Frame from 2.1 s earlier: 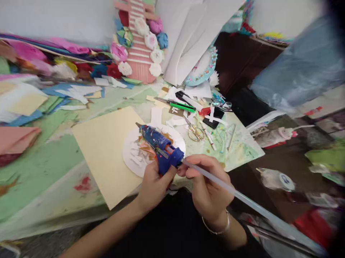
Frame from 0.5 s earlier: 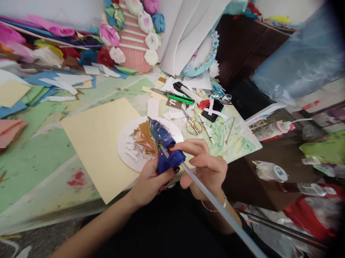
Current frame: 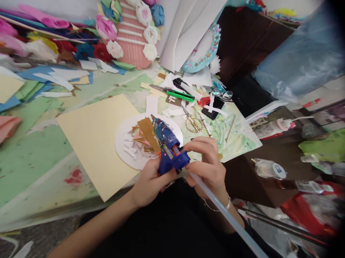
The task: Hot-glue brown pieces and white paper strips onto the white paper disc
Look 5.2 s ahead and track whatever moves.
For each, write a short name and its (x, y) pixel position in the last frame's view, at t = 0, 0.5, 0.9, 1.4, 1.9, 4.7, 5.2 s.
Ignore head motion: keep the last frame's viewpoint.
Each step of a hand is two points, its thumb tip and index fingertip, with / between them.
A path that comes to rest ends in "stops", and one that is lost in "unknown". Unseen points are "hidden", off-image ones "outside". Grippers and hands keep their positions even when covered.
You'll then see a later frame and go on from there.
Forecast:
blue hot glue gun: (169, 145) (172, 146) (172, 147) (174, 147) (197, 158) (190, 148) (189, 149)
long brown paper strip: (149, 134) (149, 134) (149, 134) (149, 134) (149, 134) (162, 159) (163, 159)
left hand: (188, 166)/(180, 175) (191, 170)/(181, 179) (193, 173)/(180, 182) (195, 173)/(185, 180) (198, 189)/(204, 187) (176, 176)/(178, 197) (172, 179)/(178, 196)
right hand: (190, 172)/(190, 172) (201, 173)/(193, 171) (203, 167)/(197, 171) (200, 163)/(202, 166) (188, 169)/(183, 169) (189, 158)/(190, 155) (191, 155)/(186, 151)

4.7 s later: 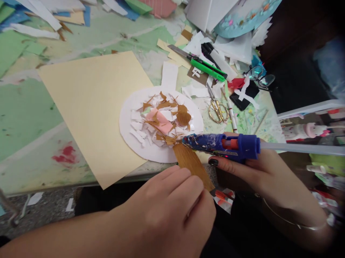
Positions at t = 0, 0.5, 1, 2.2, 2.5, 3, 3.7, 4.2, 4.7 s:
blue hot glue gun: (222, 146) (217, 146) (235, 142) (203, 137) (202, 138) (236, 112) (194, 72) (188, 75) (188, 79)
long brown paper strip: (192, 166) (192, 165) (186, 154) (168, 117) (165, 117) (166, 119) (168, 114) (169, 120) (167, 116)
left hand: (211, 195)/(203, 217) (202, 198)/(202, 215) (188, 169)/(198, 177) (167, 99)/(166, 99) (163, 99)/(160, 98) (162, 98)/(157, 95) (146, 108)/(161, 115) (148, 122)/(163, 120) (144, 114)/(160, 118)
right hand: (220, 160)/(220, 157) (221, 156)/(212, 148) (235, 152)/(227, 140) (196, 147)/(193, 138) (195, 146)/(191, 134) (223, 122)/(222, 119) (196, 83)/(189, 81) (187, 83)/(180, 83) (201, 67)/(199, 63)

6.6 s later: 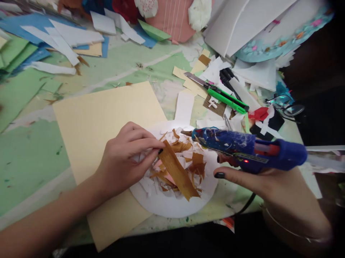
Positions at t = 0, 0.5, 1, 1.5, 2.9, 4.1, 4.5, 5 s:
blue hot glue gun: (245, 150) (215, 175) (216, 173) (210, 168) (262, 179) (247, 157) (262, 162) (259, 162)
long brown paper strip: (178, 171) (177, 174) (181, 180) (182, 178) (196, 223) stops
small rounded brown paper piece: (182, 146) (182, 146) (182, 146) (182, 146) (199, 146) (142, 196) (154, 190) (165, 174)
left hand: (166, 146)/(173, 146) (169, 147)/(176, 147) (174, 152)/(183, 152) (177, 161)/(182, 157) (209, 156)/(208, 153) (145, 193)/(152, 195) (160, 191)/(165, 191) (172, 180)/(173, 170)
right hand: (221, 168)/(229, 145) (200, 184)/(215, 174) (209, 178)/(220, 178) (200, 180)/(220, 179) (260, 184)/(250, 179) (246, 158)/(243, 161) (258, 162)/(253, 161) (254, 165)/(248, 165)

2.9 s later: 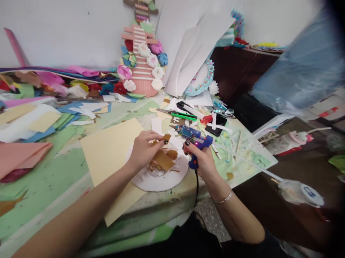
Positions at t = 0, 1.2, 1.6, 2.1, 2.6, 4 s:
blue hot glue gun: (195, 140) (188, 133) (193, 133) (191, 132) (192, 132) (173, 173)
small rounded brown paper piece: (167, 138) (138, 180) (146, 173) (153, 164) (154, 164) (146, 156)
left hand: (170, 138)/(171, 139) (140, 173)/(144, 174) (148, 167)/(152, 169) (156, 162)/(157, 158) (156, 162)/(159, 164) (148, 154)/(148, 150)
right hand: (192, 140)/(193, 143) (187, 134)/(188, 137) (191, 133)/(192, 135) (189, 134)/(190, 137) (189, 134)/(191, 137) (171, 179)/(171, 172)

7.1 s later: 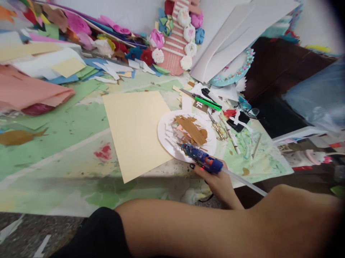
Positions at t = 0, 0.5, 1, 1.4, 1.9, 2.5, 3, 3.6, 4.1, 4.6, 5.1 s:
blue hot glue gun: (201, 158) (196, 150) (194, 150) (199, 154) (197, 148) (204, 153) (225, 154) (233, 155) stops
small rounded brown paper piece: hidden (163, 140) (165, 137) (173, 141) (171, 138) (170, 139) (181, 139) (183, 137) stops
right hand: (202, 164)/(204, 168) (200, 157)/(207, 164) (200, 158)/(204, 163) (204, 163)/(210, 169) (201, 156)/(205, 161) (208, 159)/(214, 169) (222, 158)/(222, 161) (228, 156)/(227, 159) stops

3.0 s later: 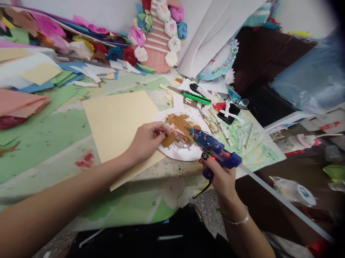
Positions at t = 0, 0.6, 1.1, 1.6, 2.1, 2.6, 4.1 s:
blue hot glue gun: (213, 149) (222, 149) (221, 150) (221, 150) (220, 149) (220, 148) (185, 85)
white paper disc with glued scraps: (181, 134) (181, 134) (181, 134) (181, 134) (181, 134) (181, 134) (139, 127)
long brown paper strip: (182, 126) (182, 126) (182, 126) (182, 126) (182, 126) (182, 126) (136, 119)
small rounded brown paper piece: (169, 139) (171, 136) (172, 137) (172, 136) (173, 137) (173, 137) (119, 113)
left hand: (173, 132)/(177, 135) (174, 132)/(179, 132) (172, 131)/(178, 130) (176, 137)/(181, 133) (177, 137)/(182, 130) (169, 127)/(174, 123) (138, 89)/(139, 89)
right hand: (210, 154)/(212, 156) (217, 151)/(217, 154) (217, 151)/(216, 155) (217, 151)/(215, 155) (217, 152)/(215, 155) (217, 152)/(213, 152) (192, 87)/(189, 96)

